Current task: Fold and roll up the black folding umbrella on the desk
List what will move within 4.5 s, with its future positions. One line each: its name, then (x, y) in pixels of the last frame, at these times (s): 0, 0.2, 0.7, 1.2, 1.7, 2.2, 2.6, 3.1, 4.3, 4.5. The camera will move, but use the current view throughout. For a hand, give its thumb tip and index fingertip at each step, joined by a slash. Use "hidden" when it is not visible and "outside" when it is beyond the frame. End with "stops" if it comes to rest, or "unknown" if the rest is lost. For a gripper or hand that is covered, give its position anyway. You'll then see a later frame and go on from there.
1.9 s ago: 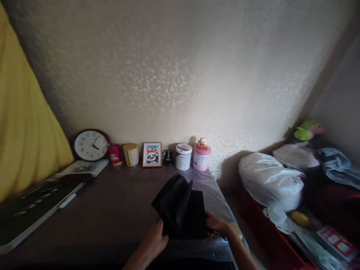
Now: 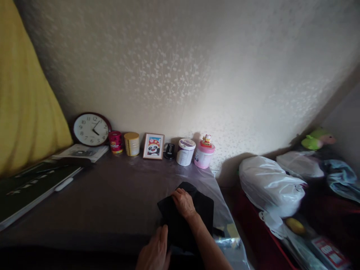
left hand: (165, 248)/(168, 225) (169, 243)/(176, 220) (166, 238)/(179, 217) (165, 238)/(178, 215) (163, 240)/(177, 215) (164, 238)/(175, 216) (165, 237)/(174, 216) (169, 241)/(174, 219) (166, 240)/(178, 215) (166, 239)/(177, 215)
right hand: (173, 195)/(171, 197) (173, 195)/(171, 195) (175, 206)/(172, 210) (186, 185)/(183, 189) (215, 203)/(212, 205) (204, 203)/(203, 205) (185, 189)/(183, 188) (180, 190)/(180, 188) (183, 185)/(179, 186) (185, 183)/(182, 182)

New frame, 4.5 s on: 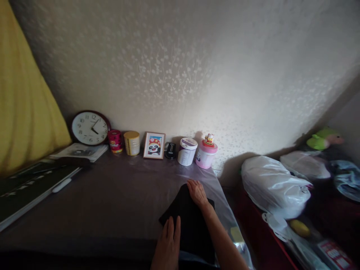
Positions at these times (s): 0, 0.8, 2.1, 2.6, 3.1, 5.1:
left hand: (167, 243)/(179, 219) (165, 244)/(179, 220) (168, 241)/(174, 220) (175, 241)/(177, 227) (170, 243)/(181, 216) (162, 237)/(171, 219)
right hand: (187, 185)/(184, 183) (215, 207)/(212, 208) (182, 192)/(186, 189) (178, 195)/(178, 191) (178, 209)/(172, 207) unknown

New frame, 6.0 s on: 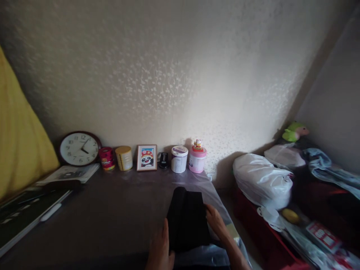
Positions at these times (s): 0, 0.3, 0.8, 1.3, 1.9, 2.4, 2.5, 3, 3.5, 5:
right hand: (204, 208)/(200, 208) (202, 201)/(199, 207) (183, 197)/(183, 200) (170, 200)/(171, 198) (166, 209)/(161, 211) (174, 193)/(170, 194) (175, 189)/(172, 189) (173, 195)/(169, 196) (206, 205)/(203, 206) (180, 192)/(180, 196)

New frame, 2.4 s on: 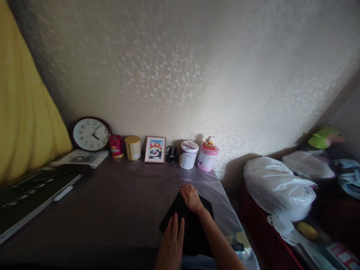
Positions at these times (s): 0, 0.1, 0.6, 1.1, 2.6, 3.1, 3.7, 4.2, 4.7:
left hand: (170, 243)/(183, 219) (170, 245)/(182, 219) (168, 248)/(179, 220) (167, 247)/(179, 218) (173, 240)/(177, 217) (175, 239)/(182, 218) (180, 237)/(186, 230) (177, 236)/(178, 215) (173, 237)/(178, 216)
right hand: (181, 191)/(177, 191) (183, 187)/(180, 186) (181, 193)/(177, 194) (215, 208)/(212, 209) (190, 191)/(189, 196) (179, 193)/(179, 190) (177, 198)/(174, 197) (175, 205)/(169, 205) (181, 196)/(176, 194)

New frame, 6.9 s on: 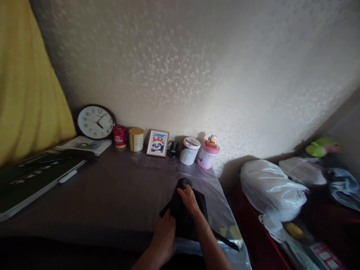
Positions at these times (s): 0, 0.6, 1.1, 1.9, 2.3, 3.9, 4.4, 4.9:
left hand: (170, 237)/(179, 210) (170, 234)/(172, 219) (177, 226)/(178, 230) (174, 224)/(179, 208) (173, 225)/(175, 207) (168, 237)/(176, 213) (169, 232)/(169, 218) (171, 229)/(179, 210)
right hand: (179, 189)/(180, 185) (177, 189)/(177, 187) (177, 189)/(176, 188) (178, 191)/(173, 192) (183, 180)/(179, 181) (180, 190)/(180, 187) (175, 193)/(172, 196) (176, 202)/(170, 202)

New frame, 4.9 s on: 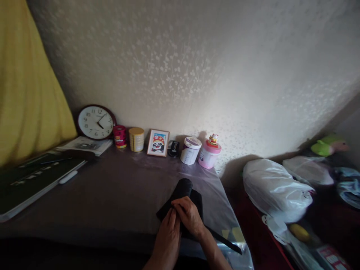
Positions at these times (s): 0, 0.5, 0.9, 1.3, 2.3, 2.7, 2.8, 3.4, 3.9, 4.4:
black folding umbrella: (182, 210) (183, 212) (183, 209) (183, 210) (187, 212) (188, 212) (185, 210) (189, 214) stops
left hand: (172, 230)/(180, 212) (171, 232)/(178, 210) (172, 231)/(177, 210) (174, 232)/(176, 210) (167, 238)/(174, 205) (170, 233)/(173, 210) (170, 233)/(173, 212) (171, 242)/(172, 211) (172, 244)/(173, 212) unknown
right hand: (176, 204)/(170, 203) (180, 185)/(175, 187) (187, 191)/(183, 187) (188, 184)/(185, 180) (207, 204)/(203, 204) unknown

